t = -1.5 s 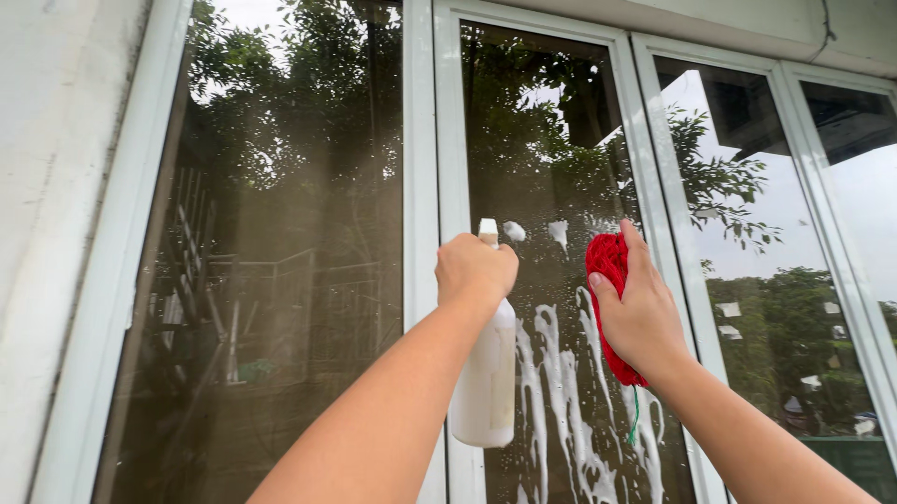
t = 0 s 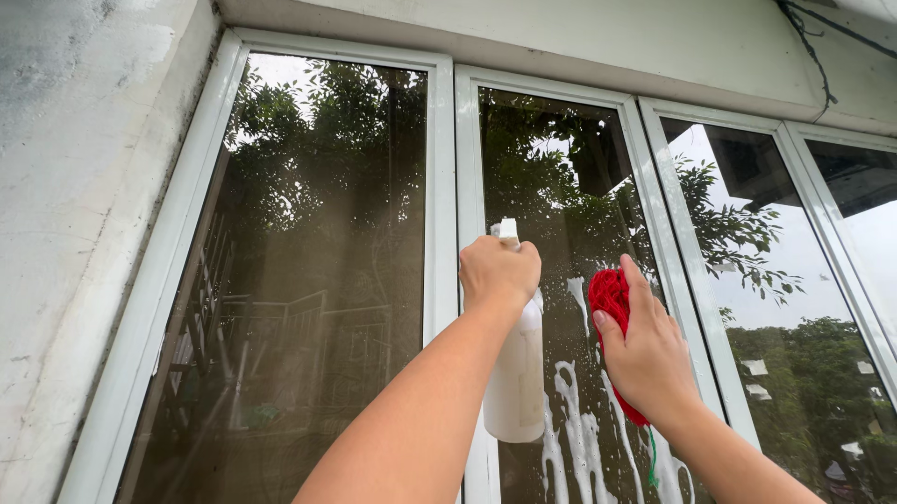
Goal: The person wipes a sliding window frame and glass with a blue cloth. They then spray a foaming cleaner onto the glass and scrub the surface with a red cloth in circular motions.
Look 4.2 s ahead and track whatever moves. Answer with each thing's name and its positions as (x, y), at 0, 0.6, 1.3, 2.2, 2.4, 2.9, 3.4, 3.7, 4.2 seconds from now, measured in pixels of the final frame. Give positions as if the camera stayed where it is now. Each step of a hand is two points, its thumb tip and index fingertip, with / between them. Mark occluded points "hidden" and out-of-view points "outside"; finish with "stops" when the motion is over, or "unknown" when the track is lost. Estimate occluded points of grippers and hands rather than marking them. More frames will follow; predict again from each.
white spray bottle: (514, 347) (546, 337) (528, 368) (485, 359) (479, 354) (480, 362) stops
red scrubbing cloth: (607, 308) (652, 299) (639, 330) (512, 323) (524, 277) (513, 260) (552, 276) (516, 274) (539, 275)
left hand: (520, 252)/(520, 267) (552, 238)/(551, 261) (533, 275)/(523, 279) (496, 275)/(494, 287) stops
right hand: (602, 316)/(629, 259) (643, 303)/(672, 244) (628, 336)/(660, 309) (516, 341)/(521, 316) (517, 291)/(530, 276) (519, 270)/(529, 259) (544, 282)/(555, 271) (527, 284)/(538, 273) (540, 284)/(549, 273)

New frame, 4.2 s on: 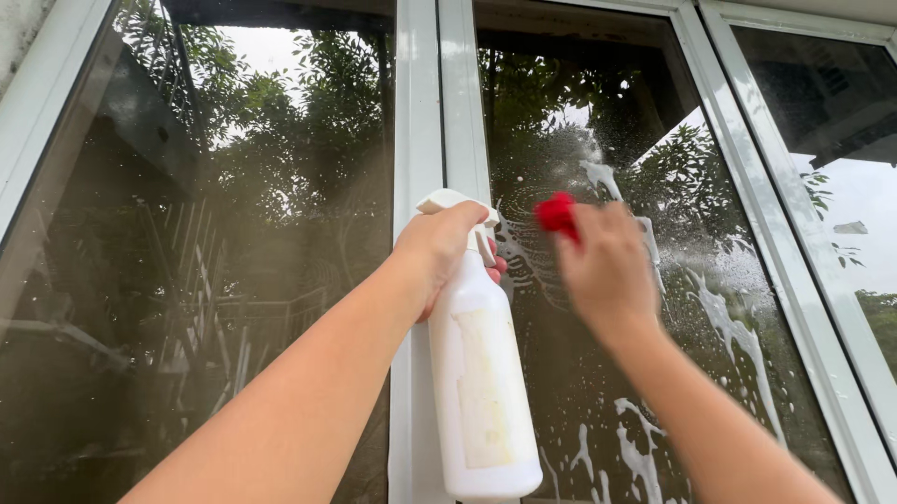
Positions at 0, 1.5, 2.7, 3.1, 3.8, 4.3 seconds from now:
white spray bottle: (475, 353) (485, 358) (490, 348) (467, 345) (459, 346) (425, 343)
red scrubbing cloth: (558, 217) (599, 222) (496, 154) (548, 177) (685, 173) (499, 173)
left hand: (485, 214)/(489, 237) (492, 225)/(493, 247) (481, 209)/(486, 232) (484, 218)/(486, 240) (477, 215)/(482, 243) (452, 209)/(457, 231)
right hand: (560, 230)/(573, 214) (583, 233)/(600, 223) (496, 177)/(507, 155) (554, 198)/(565, 190) (656, 179)/(671, 172) (517, 195)/(528, 182)

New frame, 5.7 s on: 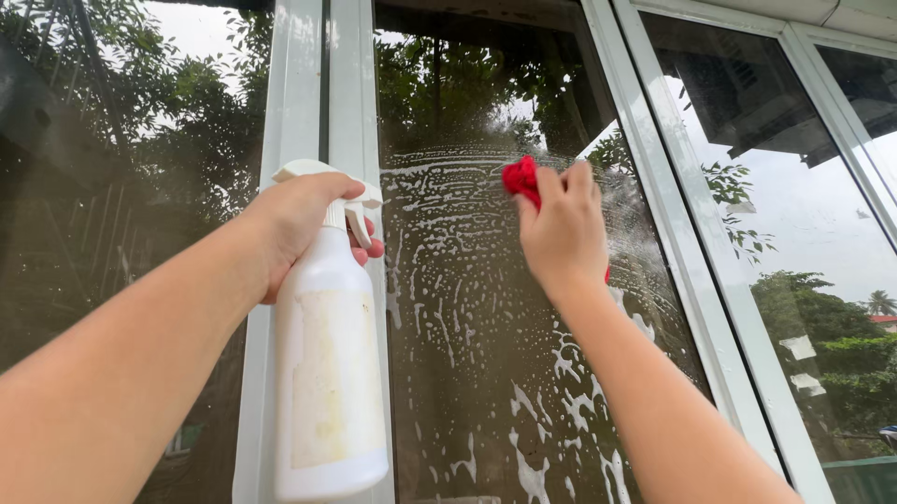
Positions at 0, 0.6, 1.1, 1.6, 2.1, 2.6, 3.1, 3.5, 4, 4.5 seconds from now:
white spray bottle: (327, 339) (338, 335) (340, 325) (358, 309) (361, 329) (351, 324) (357, 336) (367, 337) (374, 338) (361, 341)
red scrubbing cloth: (523, 181) (616, 214) (609, 191) (621, 197) (639, 220) (607, 206) (615, 238) (448, 295) (419, 306) (472, 176)
left hand: (357, 186)/(367, 215) (362, 184)/(368, 216) (366, 185)/(372, 215) (377, 185)/(382, 202) (376, 183)/(381, 202) (371, 185)/(376, 205) (371, 191)/(374, 208) (374, 193)/(380, 212) (383, 195)/(388, 216) (386, 198)/(390, 219)
right hand: (532, 199)/(548, 188) (598, 221)/(619, 210) (588, 202)/(611, 193) (601, 212)/(625, 203) (614, 226)/(640, 218) (589, 217)/(612, 208) (596, 245)/(620, 239) (467, 318)/(473, 277) (426, 318)/(439, 277) (491, 206)/(497, 177)

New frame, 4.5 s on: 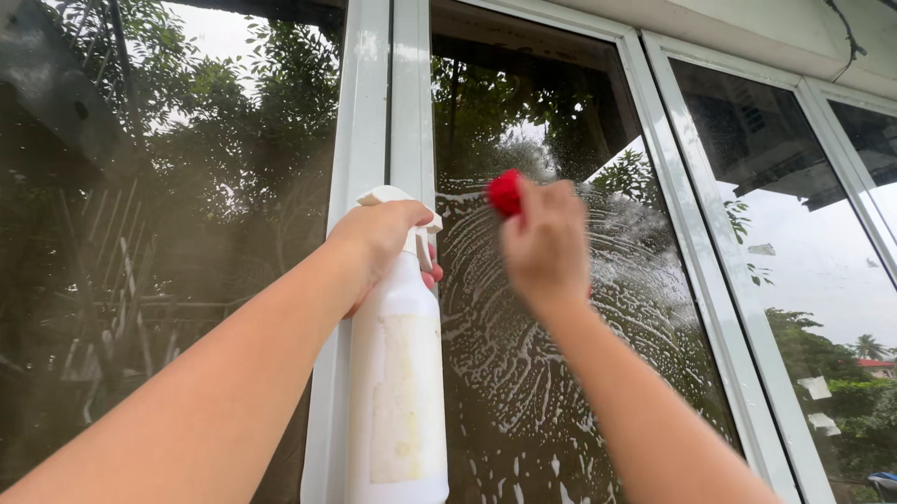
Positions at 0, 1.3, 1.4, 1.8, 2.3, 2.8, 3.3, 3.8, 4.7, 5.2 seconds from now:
white spray bottle: (397, 356) (380, 347) (380, 351) (384, 351) (379, 342) (383, 338) (393, 330) (392, 333) (399, 344) (391, 350)
red scrubbing cloth: (506, 195) (420, 145) (432, 144) (632, 176) (626, 177) (648, 205) (649, 210) (534, 163) (446, 258) (690, 248)
left hand: (428, 214)/(428, 234) (408, 211)/(411, 230) (407, 210)/(411, 233) (409, 209)/(413, 229) (405, 206)/(408, 228) (409, 207)/(410, 223) (414, 210)/(413, 226) (411, 209)/(411, 223) (402, 197)/(419, 216) (410, 205)/(416, 232)
right hand: (524, 224)/(530, 197) (423, 183)/(432, 143) (445, 177)/(451, 138) (615, 197)/(632, 168) (605, 199)/(625, 168) (626, 223)/(650, 191) (628, 234)/(652, 203) (515, 193)/(528, 153) (449, 309)/(444, 265) (668, 270)/(678, 248)

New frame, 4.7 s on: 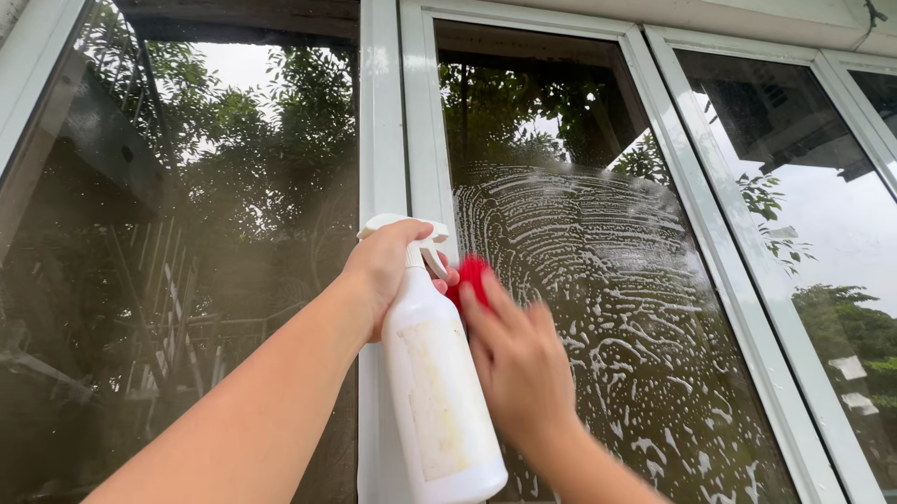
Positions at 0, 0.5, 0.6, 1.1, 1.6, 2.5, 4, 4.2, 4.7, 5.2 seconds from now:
white spray bottle: (430, 367) (423, 374) (418, 374) (414, 374) (422, 369) (417, 384) (436, 483) (433, 486) (425, 475) (455, 463)
red scrubbing cloth: (471, 283) (710, 261) (686, 260) (652, 232) (690, 225) (655, 257) (612, 393) (728, 377) (573, 410) (577, 413)
left hand: (426, 227)/(443, 244) (435, 234)/(441, 259) (434, 236)/(440, 258) (428, 237)/(430, 255) (437, 237)/(438, 255) (437, 242)/(438, 260) (474, 321)/(471, 334) (471, 321)/(468, 332) (461, 315)/(462, 336) (457, 296)/(472, 325)
right hand: (477, 332)/(469, 290) (689, 283)/(698, 260) (660, 285)/(672, 258) (631, 249)/(645, 221) (684, 252)/(694, 220) (636, 283)/(655, 255) (636, 432)/(647, 390) (701, 409)/(721, 373) (577, 459)/(574, 405) (570, 463)/(574, 403)

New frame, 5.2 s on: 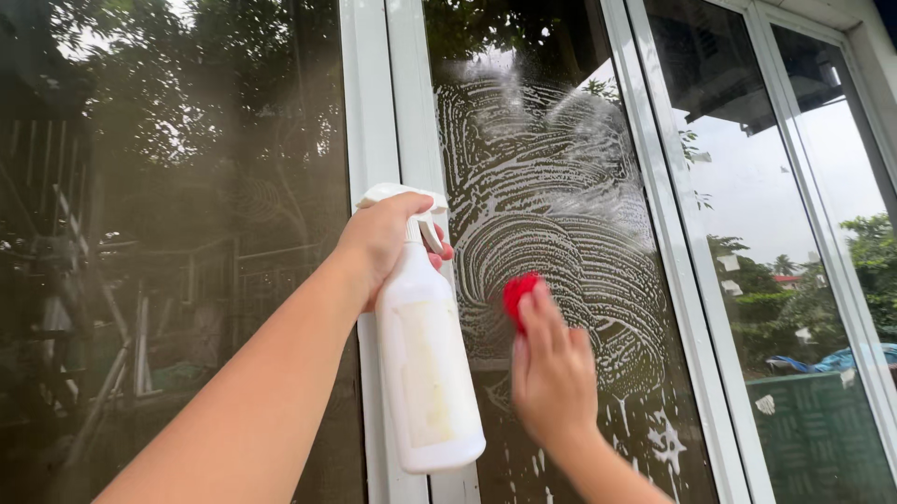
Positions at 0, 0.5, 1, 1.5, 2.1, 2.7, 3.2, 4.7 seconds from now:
white spray bottle: (422, 336) (419, 341) (394, 333) (395, 331) (401, 324) stops
red scrubbing cloth: (521, 298) (567, 242) (590, 239) (649, 261) (617, 244) (640, 199) (675, 225) (454, 271)
left hand: (426, 201)/(438, 228) (438, 208)/(441, 231) (424, 205)/(424, 217) (422, 202)/(425, 215) (426, 199)/(426, 215) (431, 202)/(431, 219) (433, 198)/(432, 216) (417, 179)/(433, 201)
right hand: (512, 335)/(519, 291) (540, 273)/(552, 233) (566, 274)/(583, 236) (616, 278)/(644, 247) (608, 273)/(627, 235) (635, 228)/(647, 190) (658, 247)/(677, 211) (456, 330)/(442, 292)

